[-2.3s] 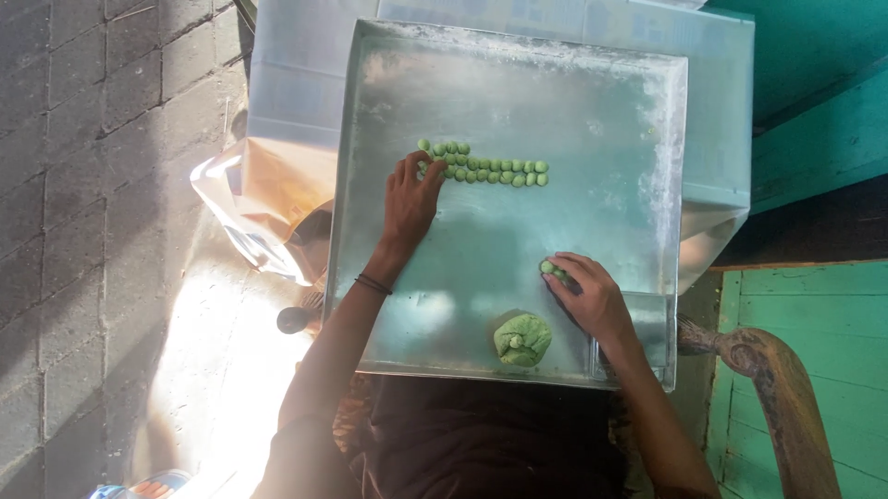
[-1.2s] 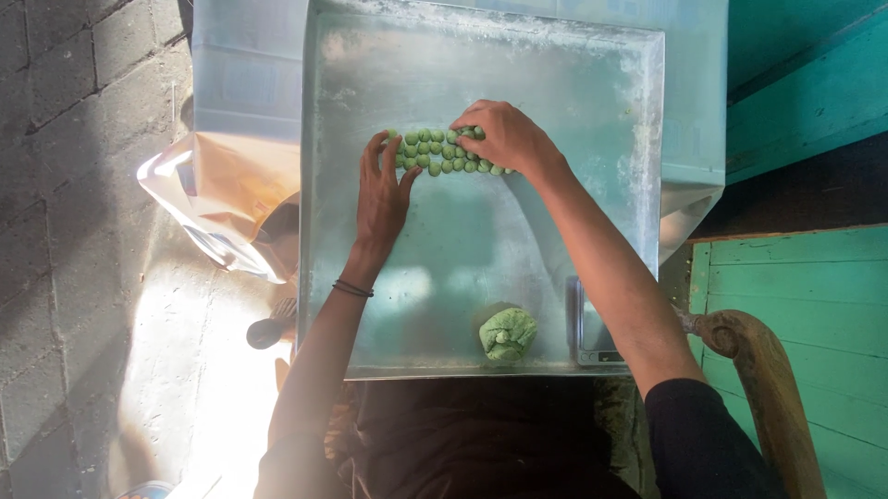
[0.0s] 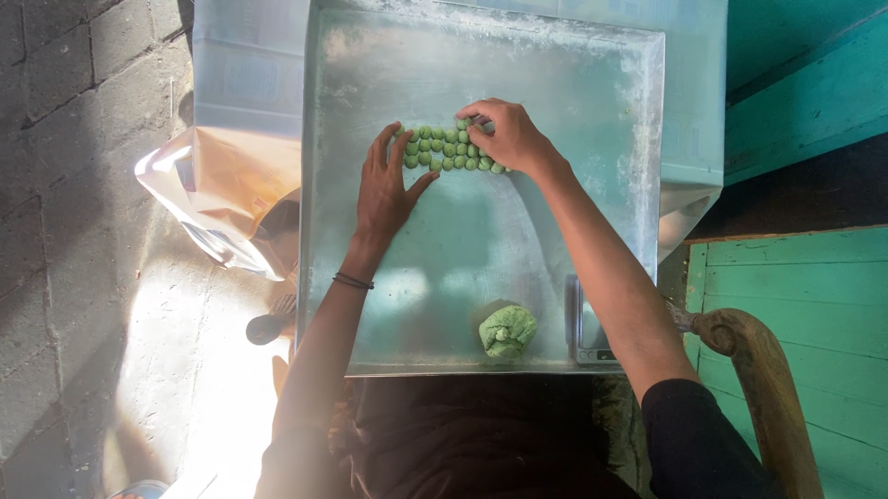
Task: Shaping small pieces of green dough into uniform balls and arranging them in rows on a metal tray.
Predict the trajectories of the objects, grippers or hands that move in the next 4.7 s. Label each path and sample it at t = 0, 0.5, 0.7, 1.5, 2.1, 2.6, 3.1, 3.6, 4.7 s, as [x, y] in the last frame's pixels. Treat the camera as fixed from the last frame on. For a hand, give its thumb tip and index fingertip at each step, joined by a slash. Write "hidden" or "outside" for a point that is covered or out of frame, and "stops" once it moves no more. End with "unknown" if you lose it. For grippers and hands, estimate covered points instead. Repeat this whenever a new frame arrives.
small green dough ball: [522, 149] [522, 149] [522, 149] [522, 149] [522, 149] [522, 149] [521, 149] [512, 132] [507, 139]
left hand: [437, 172]/[411, 134] [436, 169]/[412, 135] [436, 170]/[412, 134] [436, 173]/[411, 134] [417, 170]/[398, 142] [505, 333]/[510, 290] [513, 348]/[506, 305] stops
right hand: [470, 127]/[460, 118] [484, 132]/[477, 124] [481, 136]/[473, 125] [506, 133]/[489, 118] [529, 186]/[520, 171] [530, 253]/[527, 235] [521, 150]/[520, 141] [513, 130]/[515, 119] [526, 140]/[516, 134]

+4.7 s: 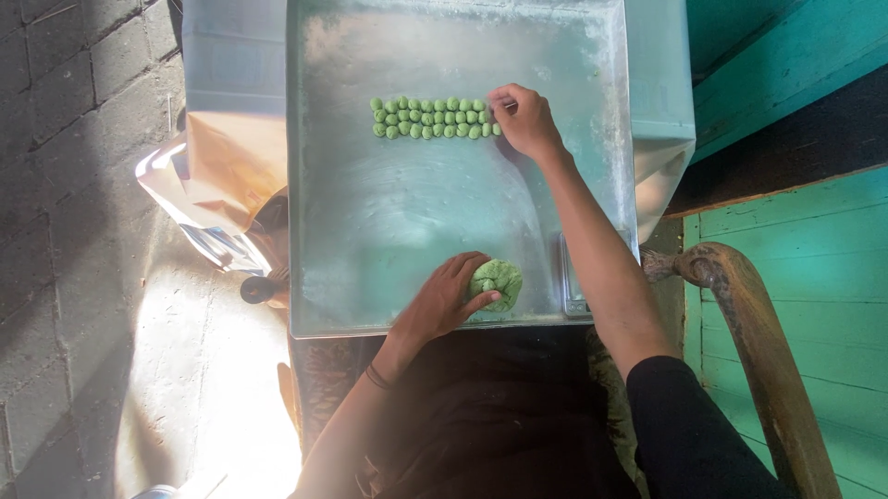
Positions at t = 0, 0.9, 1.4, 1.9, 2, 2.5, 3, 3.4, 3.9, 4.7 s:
large green dough lump: [495, 286] [495, 286] [495, 286] [495, 286] [495, 286] [495, 286] [492, 287] [487, 274] [485, 268] [466, 289]
small green dough ball: [497, 129] [498, 144] [466, 140] [394, 110] [387, 116] stops
left hand: [496, 297]/[489, 258] [500, 298]/[490, 261] [498, 297]/[489, 261] [496, 295]/[488, 258] [495, 295]/[488, 258] [498, 295]/[491, 263] [495, 310]/[492, 284] [488, 290]/[484, 280] [482, 284]/[485, 261] [432, 288]/[448, 268]
right hand: [497, 104]/[488, 101] [494, 148]/[502, 140] [464, 145]/[470, 137] [396, 116]/[396, 108] [391, 118]/[390, 111] [445, 162]/[446, 154] [472, 277]/[476, 270] [477, 254]/[487, 276] [482, 242]/[473, 252] [446, 315]/[452, 275]

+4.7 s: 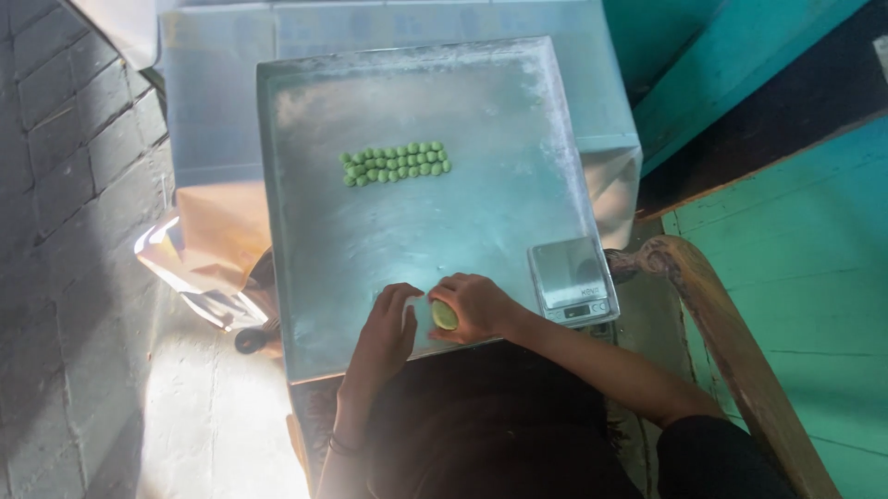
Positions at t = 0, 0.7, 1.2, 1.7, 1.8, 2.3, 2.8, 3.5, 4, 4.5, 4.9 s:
large green dough lump: [445, 313] [449, 292] [452, 276] [453, 313] [449, 314] hidden hidden [463, 271] [466, 303] [465, 295] [464, 290]
left hand: [410, 316]/[421, 295] [474, 264]/[476, 256] [461, 300]/[440, 262] [433, 322]/[428, 292] [411, 315]/[422, 288] [483, 267]/[477, 267] [471, 238]/[463, 250] [455, 292]/[440, 265] [450, 308]/[449, 296] [495, 264]/[496, 256] [484, 237]/[483, 248]
right hand: [429, 340]/[431, 302] [425, 305]/[436, 286] [449, 270]/[438, 262] [431, 326]/[435, 294] [430, 328]/[438, 306] [428, 317]/[443, 307] [426, 295]/[447, 295] [459, 262]/[448, 255] [443, 321]/[450, 291] [443, 288]/[457, 287] [431, 269]/[445, 270]

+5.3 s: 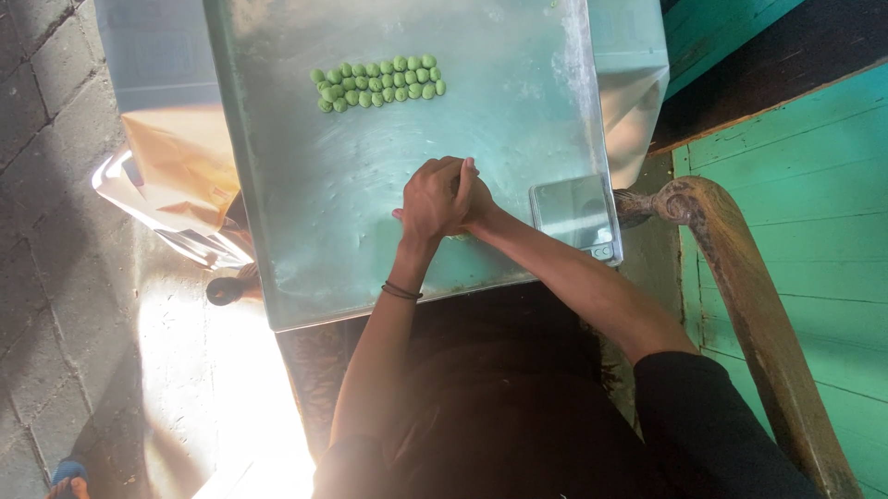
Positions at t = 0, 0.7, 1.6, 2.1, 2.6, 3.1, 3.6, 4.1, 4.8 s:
large green dough lump: [457, 229] [479, 227] hidden hidden [476, 207] [460, 241] hidden hidden [464, 193]
left hand: [472, 163]/[472, 179] [474, 243]/[461, 221] [516, 202]/[510, 197] [501, 180]/[497, 183] [481, 218]/[457, 183] [463, 265]/[460, 231] [492, 223]/[492, 208] [501, 172]/[490, 182] [461, 202]/[443, 172]
right hand: [417, 192]/[429, 196] [471, 204]/[461, 211] [451, 234]/[464, 228] [450, 212]/[462, 215] [474, 180]/[463, 191] [429, 246]/[442, 219] [438, 239]/[450, 231] [444, 216]/[457, 219] [465, 158]/[442, 185]

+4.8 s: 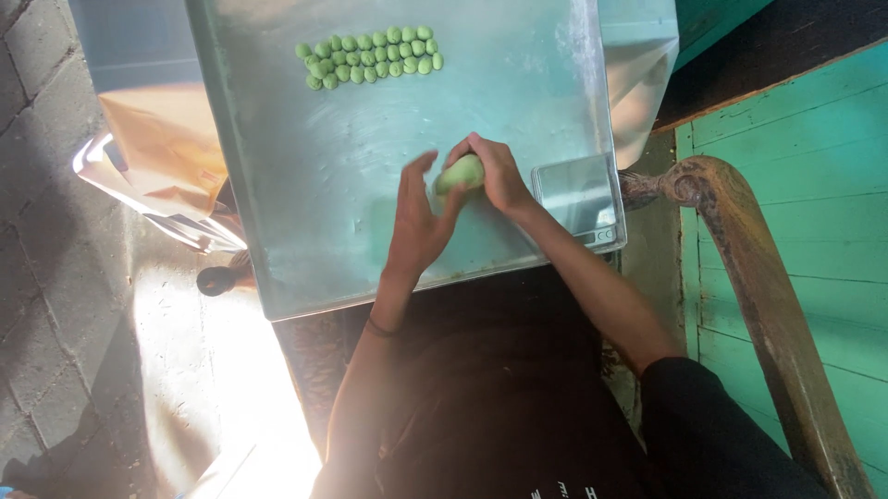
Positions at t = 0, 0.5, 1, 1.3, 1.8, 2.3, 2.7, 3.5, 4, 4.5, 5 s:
large green dough lump: [461, 176] [455, 238] hidden hidden hidden [471, 238] [449, 255] [455, 241] [460, 231] [446, 224] hidden
left hand: [458, 186]/[438, 155] [453, 255]/[445, 231] [429, 235]/[438, 216] [469, 207]/[469, 205] [464, 183]/[463, 184] [460, 252]/[453, 227] [405, 251]/[414, 223] [478, 178]/[472, 180] [435, 206]/[440, 186] [443, 222]/[439, 197] [410, 215]/[425, 192]
right hand: [462, 139]/[438, 168] [428, 236]/[425, 225] [418, 274]/[432, 257] [423, 247]/[435, 242] [436, 195]/[439, 211] [465, 217]/[450, 214] [438, 262]/[446, 250] [435, 242]/[450, 234] [436, 240]/[435, 222] [446, 240]/[447, 205] [430, 245]/[434, 217]

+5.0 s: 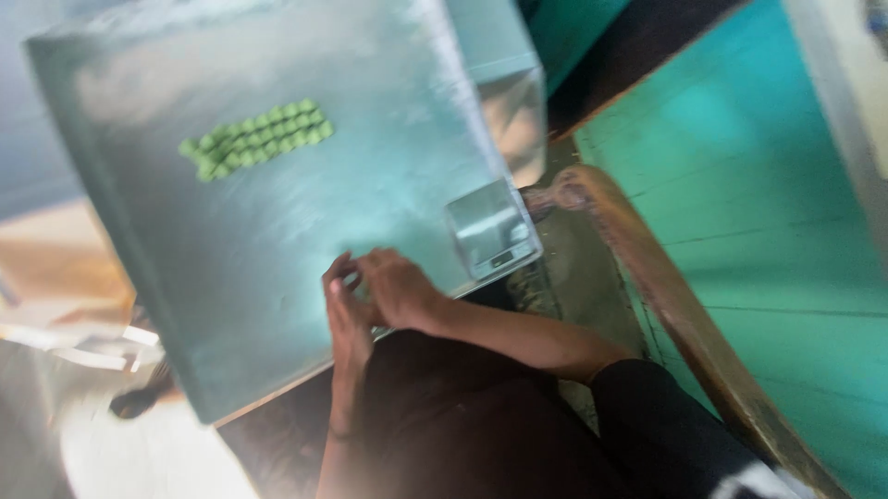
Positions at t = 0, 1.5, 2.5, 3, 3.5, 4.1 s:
large green dough lump: hidden [367, 283] [384, 283] [388, 287] [397, 292] [396, 293]
small pinch of green dough: hidden hidden hidden hidden [436, 296] [490, 231]
left hand: [328, 282]/[343, 255] [384, 282]/[360, 263] [385, 279]/[370, 263] [383, 277]/[373, 264] [389, 282]/[380, 270] [387, 281]/[379, 270]
right hand: [361, 303]/[361, 275] [365, 261]/[351, 257] [391, 296]/[400, 284] [415, 299]/[415, 293] [442, 299]/[438, 293] [489, 239]/[500, 230]

